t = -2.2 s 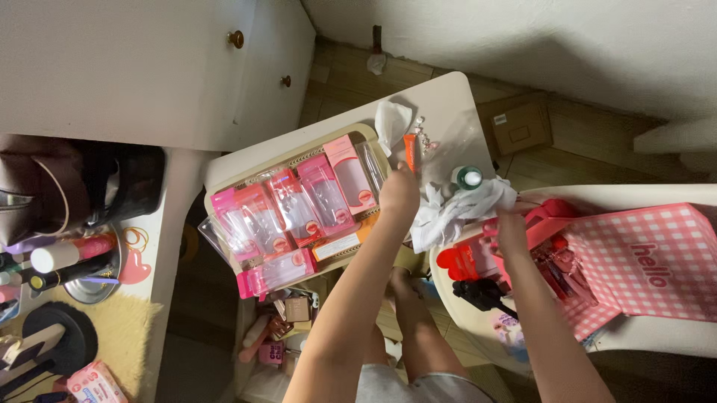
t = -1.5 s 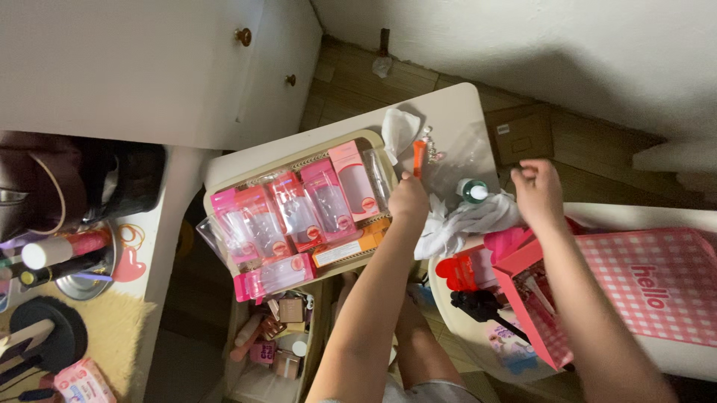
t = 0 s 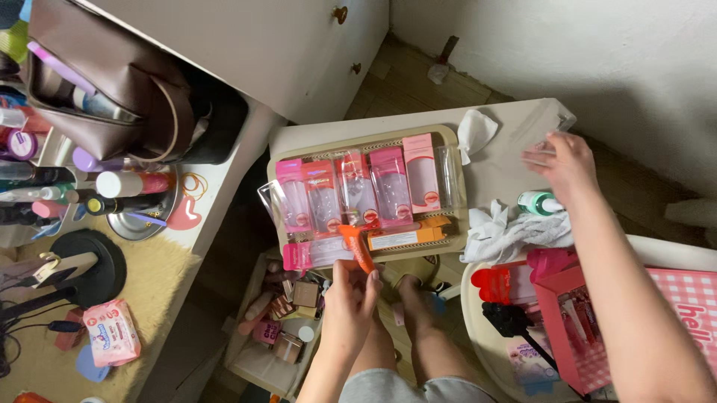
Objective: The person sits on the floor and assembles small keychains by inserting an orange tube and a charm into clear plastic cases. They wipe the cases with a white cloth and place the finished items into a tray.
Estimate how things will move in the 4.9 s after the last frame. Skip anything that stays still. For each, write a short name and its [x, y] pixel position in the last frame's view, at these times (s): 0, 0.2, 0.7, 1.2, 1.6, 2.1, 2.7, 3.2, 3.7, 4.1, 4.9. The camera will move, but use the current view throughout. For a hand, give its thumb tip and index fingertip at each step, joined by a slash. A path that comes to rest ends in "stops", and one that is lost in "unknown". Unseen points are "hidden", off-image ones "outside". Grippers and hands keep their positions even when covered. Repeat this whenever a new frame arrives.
orange tube with charm: [357, 247] [349, 246] [295, 236] [278, 247] [277, 248] [267, 256] [368, 328] [275, 264] [297, 258] [301, 244] [315, 241]
clear plastic case: [391, 188] [391, 188] [391, 188] [394, 195] [390, 200] [346, 224] [317, 233] [321, 243] [299, 241] [298, 249] [304, 252]
left hand: [375, 274]/[359, 271] [366, 278]/[349, 277] [313, 266]/[304, 268] [295, 278]/[286, 278] [292, 280]/[281, 276] [290, 290]/[264, 247] [344, 338]/[326, 318] [274, 317]/[250, 306] [296, 309]/[274, 298] [300, 296]/[280, 280] [314, 290]/[302, 239]
right hand: [551, 133]/[552, 136] [506, 152]/[495, 157] [393, 203]/[407, 196] [386, 192]/[387, 207] [397, 191]/[400, 199] [371, 220]/[368, 201] [351, 216]/[325, 195] [363, 217]/[336, 193] [348, 216]/[311, 193] [345, 220]/[310, 202] [351, 221]/[339, 206]

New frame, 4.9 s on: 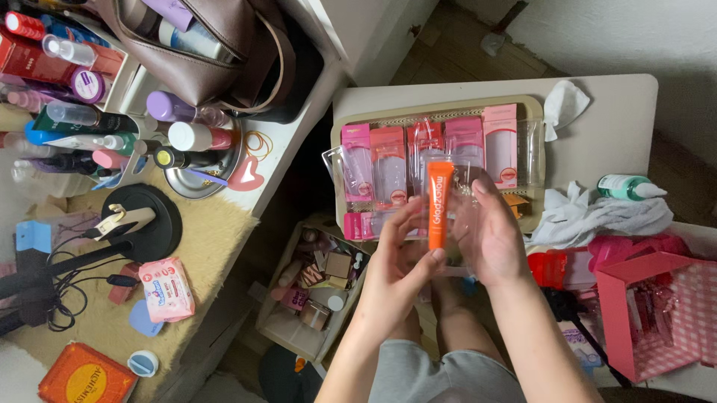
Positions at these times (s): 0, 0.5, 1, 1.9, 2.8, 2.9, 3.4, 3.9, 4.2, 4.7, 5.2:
orange tube with charm: [438, 204] [438, 205] [437, 208] [429, 226] [418, 221] [416, 221] [428, 227] [428, 231] [420, 244] [427, 238] [521, 220]
clear plastic case: [450, 213] [449, 214] [449, 216] [443, 234] [429, 228] [429, 228] [436, 230] [438, 237] [425, 243] [422, 236] [474, 197]
left hand: [441, 255]/[417, 202] [440, 256]/[417, 203] [439, 254]/[421, 205] [432, 231]/[425, 194] [421, 224]/[410, 195] [420, 224]/[411, 196] [434, 232]/[422, 201] [428, 236]/[422, 207] [401, 234]/[412, 230] [396, 221]/[412, 214] [462, 186]/[464, 181]
right hand: [482, 185]/[457, 170] [451, 197]/[452, 173] [450, 199]/[451, 167] [451, 199]/[441, 170] [451, 239]/[450, 209] [456, 234]/[455, 208] [448, 222]/[452, 206] [457, 216]/[457, 211] [441, 234]/[444, 227] [461, 236]/[454, 226] [569, 226]/[552, 212]

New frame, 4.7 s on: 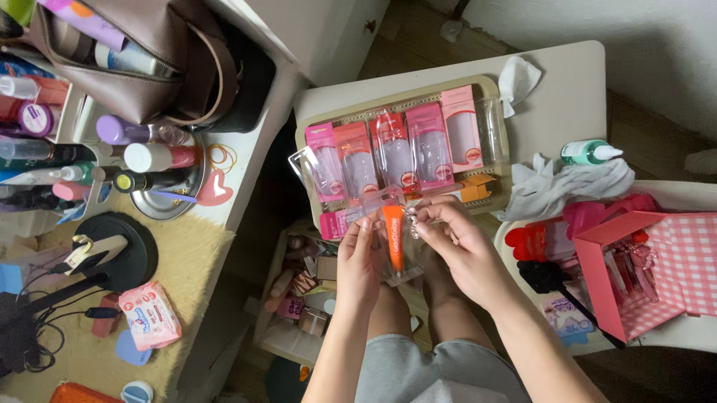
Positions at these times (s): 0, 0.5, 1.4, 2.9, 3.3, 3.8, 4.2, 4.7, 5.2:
orange tube with charm: [394, 235] [507, 202] [696, 160] [632, 181] [573, 219] [586, 187] [530, 149] [518, 145] [518, 145]
clear plastic case: [392, 233] [441, 188] [433, 146] stops
clear plastic case: [493, 131] [493, 131] [487, 130] [473, 204] [446, 204] [450, 208] [439, 216] [424, 218] [467, 223]
left hand: [364, 222]/[379, 213] [427, 178]/[429, 173] [482, 143]/[467, 134] [439, 205]/[452, 215] [417, 210]/[436, 202] [424, 210]/[435, 209] [406, 197]/[430, 199] [391, 207]/[414, 181] [435, 206]/[456, 182]
right hand: [423, 230]/[417, 221] [525, 206]/[508, 195] [658, 193]/[650, 184] [630, 194]/[621, 183] [617, 186]/[597, 186] [637, 161]/[626, 171] [538, 117]/[538, 117] [539, 165]/[542, 167] [526, 182]/[535, 186]

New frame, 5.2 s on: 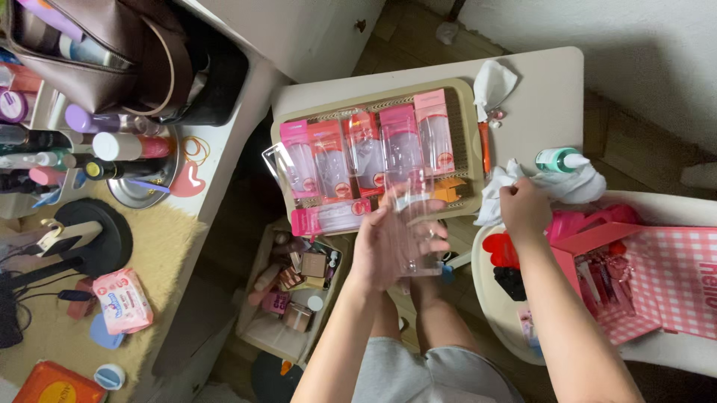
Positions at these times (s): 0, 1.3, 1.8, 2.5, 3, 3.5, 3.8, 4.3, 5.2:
clear plastic case: [414, 224] [388, 224] [404, 222] [406, 219] [403, 213] [409, 218] [402, 219] hidden hidden
small white wipe: [501, 188] [374, 178] [391, 181] [417, 236] [525, 136] [509, 120] stops
white cloth: [566, 186] [566, 186] [566, 186] [566, 186] [566, 186] [541, 192] [560, 220] [417, 193] [368, 188]
left hand: [382, 206]/[411, 183] [372, 208]/[389, 180] [391, 228]/[405, 192] [393, 224]/[395, 188] [377, 193]/[378, 169] [377, 198]/[395, 169] [369, 198]/[387, 171] [400, 213]/[420, 183] [353, 175]/[365, 151]
right hand: [503, 184]/[513, 189] [357, 281]/[379, 196] [379, 286]/[416, 196] [419, 278]/[441, 220] [531, 157]/[540, 137] [548, 192]/[553, 191] [598, 221]/[591, 205] [413, 262]/[432, 229] [378, 229]/[387, 223]

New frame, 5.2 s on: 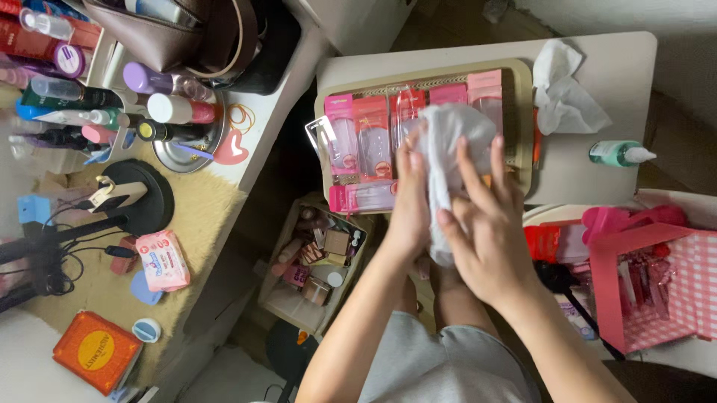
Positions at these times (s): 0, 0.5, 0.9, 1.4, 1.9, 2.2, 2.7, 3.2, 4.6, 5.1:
clear plastic case: hidden hidden [440, 218] [446, 211] [437, 202] [449, 184] [460, 227] [438, 187] [462, 224] [467, 216]
white cloth: [457, 162] [456, 169] [464, 178] [491, 133] [450, 177] [489, 161] [467, 171] [480, 132] [470, 166] [480, 144]
left hand: [412, 153]/[424, 129] [433, 177]/[446, 149] [393, 179]/[421, 142] [420, 188]/[430, 152] [414, 180]/[421, 142] [410, 176]/[429, 131] [444, 184]/[463, 145] [407, 177]/[408, 136] [428, 190]/[462, 150] [438, 190]/[457, 153]
right hand: [441, 209]/[444, 205] [430, 210]/[446, 181] [507, 181]/[487, 188] [460, 196]/[470, 173] [464, 230]/[460, 205] [470, 232]/[467, 204] [476, 186]/[475, 171] [469, 218]/[470, 196] [478, 227]/[495, 201] [495, 194]/[498, 190]

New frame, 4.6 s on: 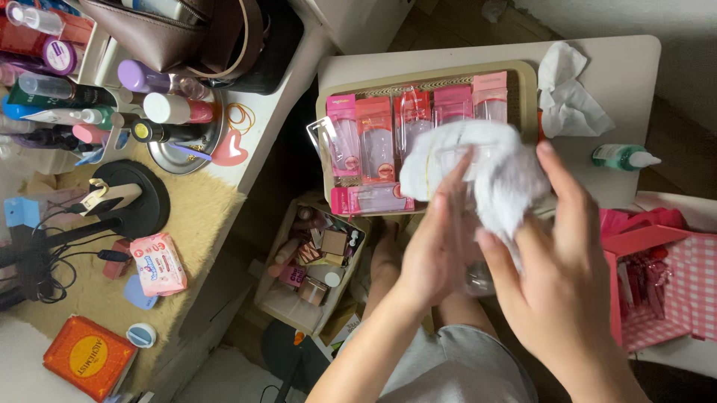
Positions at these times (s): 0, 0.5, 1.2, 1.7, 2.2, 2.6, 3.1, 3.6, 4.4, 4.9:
orange tube with charm: [540, 130] [540, 130] [540, 130] [540, 130] [540, 130] [540, 130] [540, 130] [540, 130] [528, 140] [548, 175]
clear plastic case: [470, 229] [475, 220] [492, 204] [509, 200] [523, 197] [475, 188] [466, 187] [464, 192] [451, 208] [447, 213]
white cloth: [479, 170] [487, 147] [521, 176] [515, 207] [531, 217] outside [645, 67] [596, 94] stops
left hand: [437, 195]/[469, 153] [446, 194]/[463, 156] [469, 172]/[486, 130] [492, 198]/[508, 168] [503, 177]/[509, 147] [453, 166]/[441, 133] [444, 174]/[437, 143] [437, 183]/[428, 151] [425, 203]/[419, 170] [414, 204]/[422, 172]
right hand: [490, 234]/[506, 207] [504, 199]/[506, 194] [521, 266]/[522, 245] [524, 236]/[520, 206] [568, 247]/[552, 235] outside outside [537, 175]/[536, 171] [519, 162]/[523, 166] [555, 213]/[539, 210]

